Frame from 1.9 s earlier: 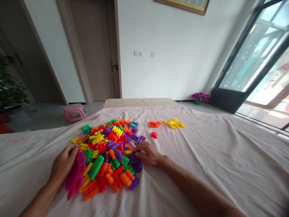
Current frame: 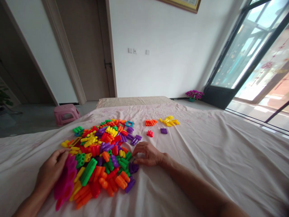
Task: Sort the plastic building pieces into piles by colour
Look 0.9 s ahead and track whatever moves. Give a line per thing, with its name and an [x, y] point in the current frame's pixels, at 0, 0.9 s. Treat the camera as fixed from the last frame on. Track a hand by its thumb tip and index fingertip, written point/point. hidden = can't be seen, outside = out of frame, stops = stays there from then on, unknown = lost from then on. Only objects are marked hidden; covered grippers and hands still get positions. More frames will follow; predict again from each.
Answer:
purple building piece: [133, 167] [151, 132]
right hand: [134, 164]/[132, 158] [149, 133]/[148, 131]

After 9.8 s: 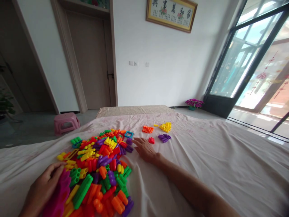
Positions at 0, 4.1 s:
right hand: [136, 148]/[131, 141] [165, 131]/[166, 129]

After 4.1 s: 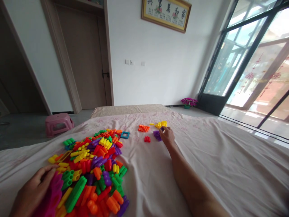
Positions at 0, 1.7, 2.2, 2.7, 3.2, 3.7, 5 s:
purple building piece: [118, 151] [119, 154] [149, 134] [163, 138] hidden hidden hidden
right hand: [160, 129]/[162, 127] [119, 160]/[118, 154] [148, 138]/[150, 131] [161, 138]/[162, 134] [127, 166]/[125, 162] [126, 173]/[124, 166] [167, 136]/[164, 131]

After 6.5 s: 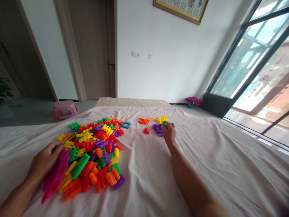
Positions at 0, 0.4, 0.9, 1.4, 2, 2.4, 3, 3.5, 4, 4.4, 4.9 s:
green building piece: [165, 124] [171, 130] stops
small yellow building piece: [116, 153] [116, 153] [116, 153] [116, 153] [135, 132] [161, 120] hidden hidden hidden hidden hidden
small orange building piece: [119, 147] [119, 147] [119, 147] [119, 147] [119, 147] [119, 147] [119, 147] [125, 138] [144, 122] hidden hidden
right hand: [164, 125]/[164, 122] [172, 132]/[172, 127] [167, 129]/[166, 124] [120, 155]/[112, 150] [136, 134]/[136, 132] [162, 121]/[162, 117] [129, 139]/[128, 138] [127, 139]/[126, 138] [144, 126]/[145, 121] [128, 140]/[126, 139] [114, 165]/[114, 157]

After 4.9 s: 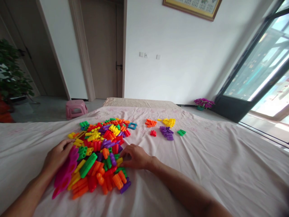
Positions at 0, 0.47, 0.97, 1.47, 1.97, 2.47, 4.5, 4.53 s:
yellow building piece: [120, 162] [147, 125] hidden hidden hidden hidden hidden hidden
purple building piece: hidden [124, 158] [124, 158] [125, 157] [149, 127] [167, 129] hidden hidden
green building piece: hidden [119, 157] [119, 157] [119, 157] [119, 157] [119, 157] [184, 132] [184, 132]
right hand: [120, 167]/[121, 159] [149, 127]/[148, 125] [164, 122]/[164, 117] [126, 163]/[124, 153] [151, 127]/[149, 124] [169, 126]/[169, 126] [183, 130]/[186, 127] [183, 129]/[185, 127]

